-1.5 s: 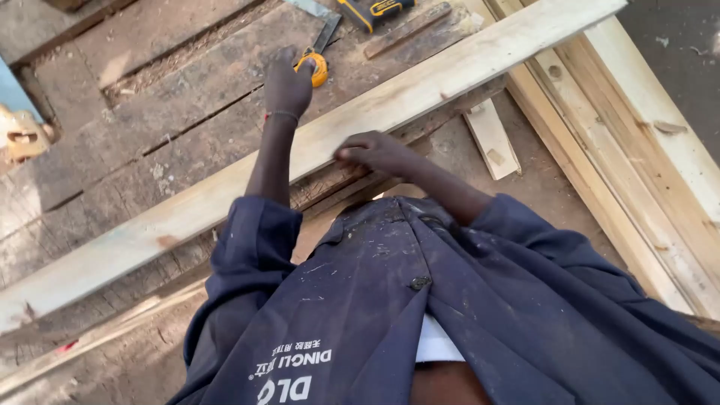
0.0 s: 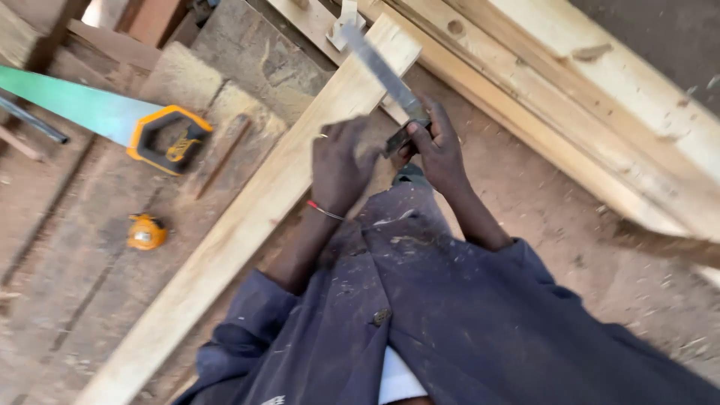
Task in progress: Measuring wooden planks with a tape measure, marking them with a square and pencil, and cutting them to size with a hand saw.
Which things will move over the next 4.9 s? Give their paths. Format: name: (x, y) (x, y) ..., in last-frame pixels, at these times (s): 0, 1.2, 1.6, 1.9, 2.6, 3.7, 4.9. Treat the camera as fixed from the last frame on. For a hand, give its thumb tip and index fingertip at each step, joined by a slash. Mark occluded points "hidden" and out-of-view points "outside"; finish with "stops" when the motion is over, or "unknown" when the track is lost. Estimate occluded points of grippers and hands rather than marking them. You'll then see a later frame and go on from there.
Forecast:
yellow tape measure: (146, 233) (146, 233) (128, 229) (118, 287) (195, 293) (285, 260) (200, 304)
metal try square: (396, 90) (252, 47) (124, 172) (126, 187) stops
long pale wooden plank: (248, 225) (248, 225) (248, 225) (149, 337) (180, 268) (234, 199) (243, 195)
left hand: (379, 151)/(369, 120) (218, 153)/(182, 149) (154, 214)/(140, 218) (106, 278)/(112, 251) (181, 276)/(186, 251) (296, 227)/(294, 230) (193, 273)/(190, 274)
right hand: (413, 124)/(418, 92) (274, 57)/(252, 25) (164, 170)/(140, 146) (239, 291)/(181, 265) (304, 142)/(262, 111) (332, 147)/(338, 161) outside

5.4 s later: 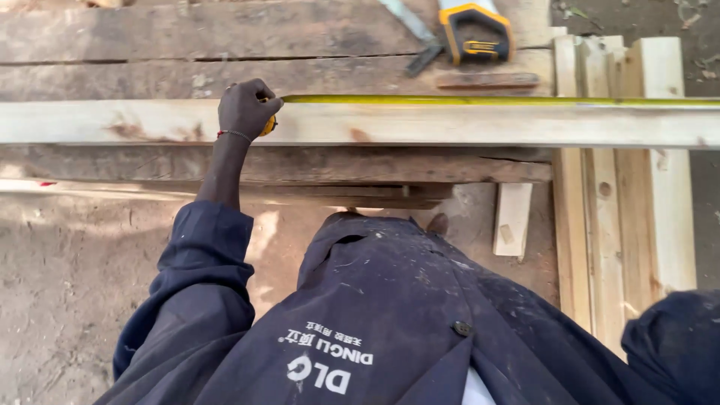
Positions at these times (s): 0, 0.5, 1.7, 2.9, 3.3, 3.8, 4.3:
yellow tape measure: (267, 124) (218, 131) (228, 108) outside outside outside outside
striped pencil: hidden hidden (338, 159) (2, 200) outside outside outside
left hand: (278, 105)/(272, 102) (222, 106)/(215, 107) (223, 109)/(220, 104) outside outside outside outside

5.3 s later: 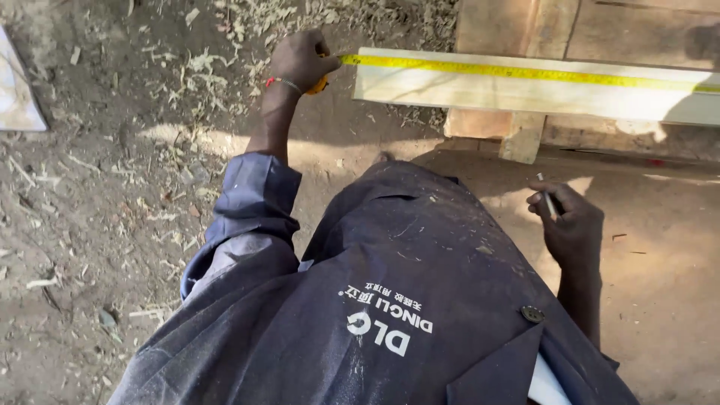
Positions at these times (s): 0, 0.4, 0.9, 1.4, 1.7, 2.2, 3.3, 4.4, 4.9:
yellow tape measure: (317, 82) (369, 84) (630, 122) outside outside outside outside outside outside
striped pencil: (549, 202) (571, 249) (708, 308) outside outside outside outside outside outside
left hand: (335, 61)/(325, 58) (403, 71)/(390, 56) (665, 110)/(655, 98) outside outside outside outside outside outside
right hand: (537, 192)/(532, 186) (565, 235)/(561, 227) (700, 299)/(698, 288) outside outside outside outside outside outside

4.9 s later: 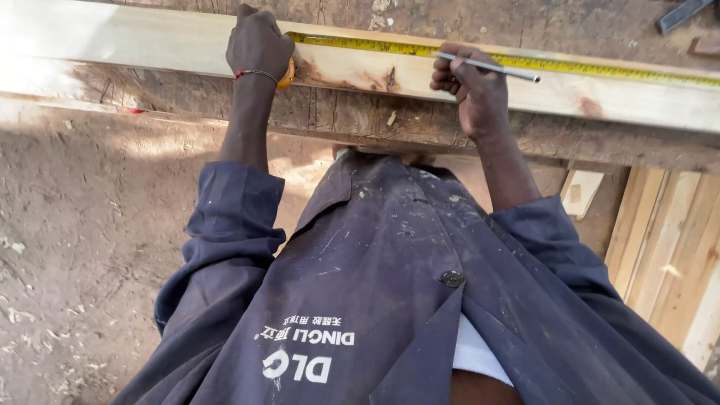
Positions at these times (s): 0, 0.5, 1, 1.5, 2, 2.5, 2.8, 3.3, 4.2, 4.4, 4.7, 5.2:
yellow tape measure: (287, 73) (281, 72) (283, 78) (283, 73) (283, 74) (284, 75) (284, 75) (281, 71) (463, 89) (418, 21) (339, 5) outside
metal try square: (684, 12) (684, 12) (684, 12) (684, 12) (684, 12) (684, 12) (684, 12) (684, 12) (684, 12) outside outside (463, 8)
striped pencil: (486, 66) (444, 56) (442, 65) (444, 58) (443, 60) (443, 58) (443, 57) (487, 86) outside outside outside (453, 43)
left hand: (280, 43)/(278, 45) (280, 41)/(279, 42) (278, 41)/(278, 46) (277, 44)/(277, 45) (281, 43)/(278, 45) (283, 44)/(279, 45) (282, 44)/(278, 45) (290, 43)/(289, 47) (500, 59)/(487, 78) outside/(425, 6) outside (434, 64)/(428, 82)
right hand: (455, 62)/(444, 50) (413, 53)/(406, 49) (411, 56)/(405, 53) (412, 54)/(405, 52) (411, 55)/(403, 53) (413, 56)/(404, 54) (415, 55)/(404, 52) (452, 76)/(438, 84) outside/(704, 47) (670, 1)/(704, 1) (657, 9)/(680, 18) (434, 65)/(431, 55)

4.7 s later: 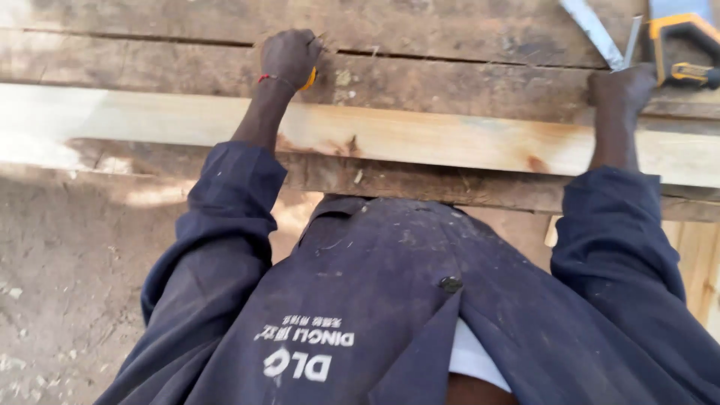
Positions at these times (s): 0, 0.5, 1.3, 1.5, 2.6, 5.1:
yellow tape measure: (308, 78) (152, 34) stops
metal try square: (599, 39) (405, 87) (355, 131) (349, 133) (346, 135) (229, 49)
long pale wooden plank: (338, 132) (338, 132) (338, 132) (338, 132) (338, 132) (324, 168)
striped pencil: (631, 47) (400, 117) (446, 199) (417, 194) (376, 122) hidden
left hand: (318, 36)/(305, 47) (387, 132)/(386, 146) (338, 86)/(347, 89) (351, 121)/(348, 88) (357, 132)/(351, 85) (323, 193)/(318, 135)
right hand: (596, 70)/(619, 77) (385, 134)/(383, 126) (432, 191)/(423, 193) (417, 182)/(402, 174) (365, 117)/(365, 122) (632, 380)/(647, 392)

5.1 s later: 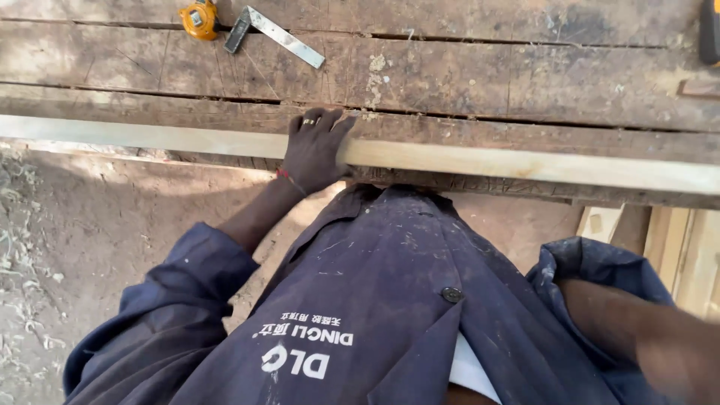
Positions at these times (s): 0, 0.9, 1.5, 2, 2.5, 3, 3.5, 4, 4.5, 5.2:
metal try square: (273, 32) (289, 13) (364, 134) (372, 131) (370, 132) (369, 130) (372, 127) (377, 120) (488, 20) (458, 57)
long pale wooden plank: (358, 152) (287, 144) (287, 144) (287, 144) (287, 144) (287, 144) (287, 144) (287, 144) (368, 150) (314, 150)
striped pencil: hidden (465, 191) (398, 174) (421, 194) (390, 188) (370, 207) (404, 182) (390, 175) (509, 33) (540, 17)
left hand: (358, 176)/(354, 118) (291, 50)/(304, 48) (362, 177)/(373, 143) (362, 179)/(382, 156) (359, 178)/(381, 156) (358, 174)/(380, 156) (359, 175)/(380, 156) (366, 182)/(380, 145) (379, 170)/(376, 118) (392, 172)/(377, 144)
right hand: (715, 343)/outside (436, 200)/(435, 196) (379, 169)/(371, 182) (420, 185)/(403, 180) (391, 169)/(396, 156) (374, 192)/(382, 171) (404, 162)/(401, 154) (383, 162)/(372, 179) (496, 34)/(495, 58) outside

